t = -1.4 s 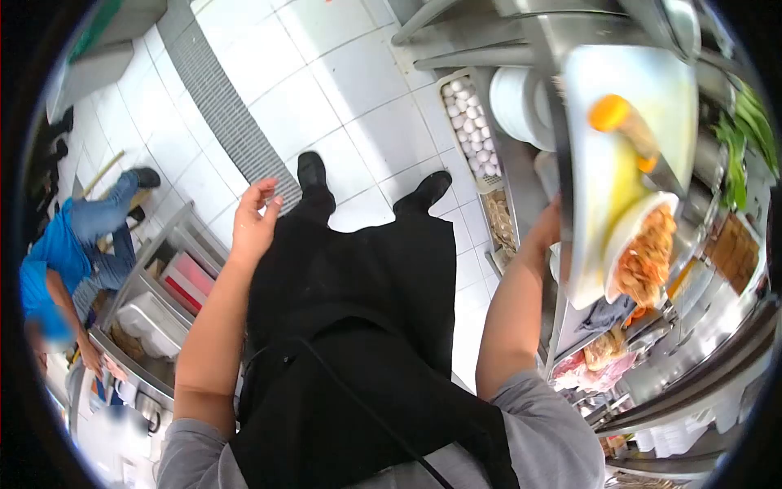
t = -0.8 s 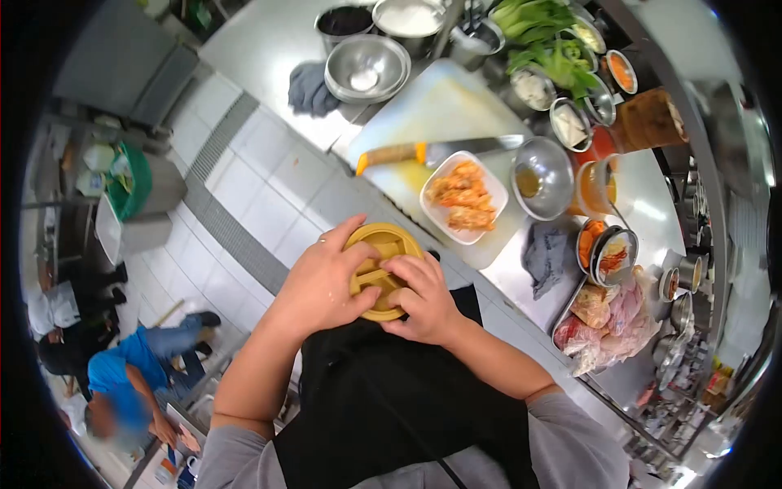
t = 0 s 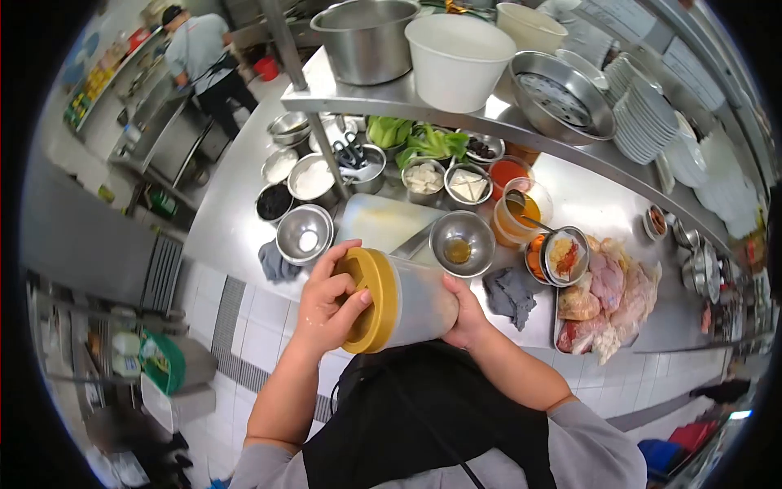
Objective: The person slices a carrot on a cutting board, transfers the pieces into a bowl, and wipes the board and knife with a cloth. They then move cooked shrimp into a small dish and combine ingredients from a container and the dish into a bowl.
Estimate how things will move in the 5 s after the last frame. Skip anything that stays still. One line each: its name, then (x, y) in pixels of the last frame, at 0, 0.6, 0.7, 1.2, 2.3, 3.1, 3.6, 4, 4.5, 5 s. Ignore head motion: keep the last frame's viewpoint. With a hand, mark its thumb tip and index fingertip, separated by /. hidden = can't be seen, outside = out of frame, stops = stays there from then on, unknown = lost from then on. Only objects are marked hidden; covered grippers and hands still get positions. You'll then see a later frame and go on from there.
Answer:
translucent plastic container: (415, 303) (483, 296) (502, 305) (504, 335) (501, 308) (526, 318) (465, 273) (337, 266) (306, 293) (313, 292)
round yellow lid: (364, 301) (438, 265) (473, 282) (502, 321) (369, 239) stops
pinch of yellow crumb topping: hidden hidden hidden hidden hidden hidden hidden (429, 245) (429, 293) (406, 282)
left hand: (372, 295)/(353, 300) (446, 244)/(442, 257) (483, 267)/(470, 274) (514, 314)/(502, 309) (440, 262)/(437, 244) (511, 293)/(507, 284) (435, 250)/(424, 243) (299, 250)/(298, 249) (271, 285)/(271, 285) (281, 285)/(278, 283)
right hand: (444, 272)/(412, 267) (456, 330)/(521, 300) (473, 332)/(532, 302) (480, 349)/(521, 311) (492, 311)/(487, 303) (493, 313)/(492, 312) (439, 295)/(431, 289) (413, 255)/(411, 239) (427, 286)/(427, 281) (406, 278)/(406, 275)

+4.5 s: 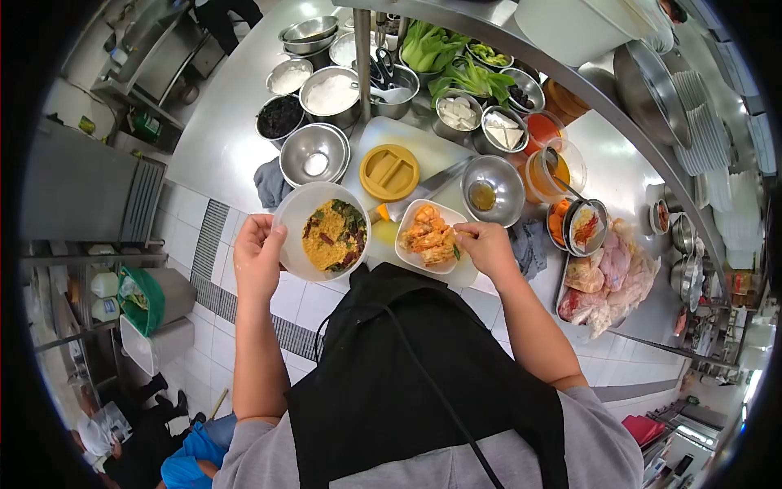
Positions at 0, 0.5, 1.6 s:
translucent plastic container: (323, 231) (331, 231) (367, 248)
pinch of yellow crumb topping: (456, 241) (433, 225) (436, 236)
left hand: (279, 221)/(278, 220) (291, 221)/(287, 217) (331, 232)/(323, 225)
right hand: (458, 234)/(456, 227) (435, 221)/(434, 218) (355, 260)/(349, 261)

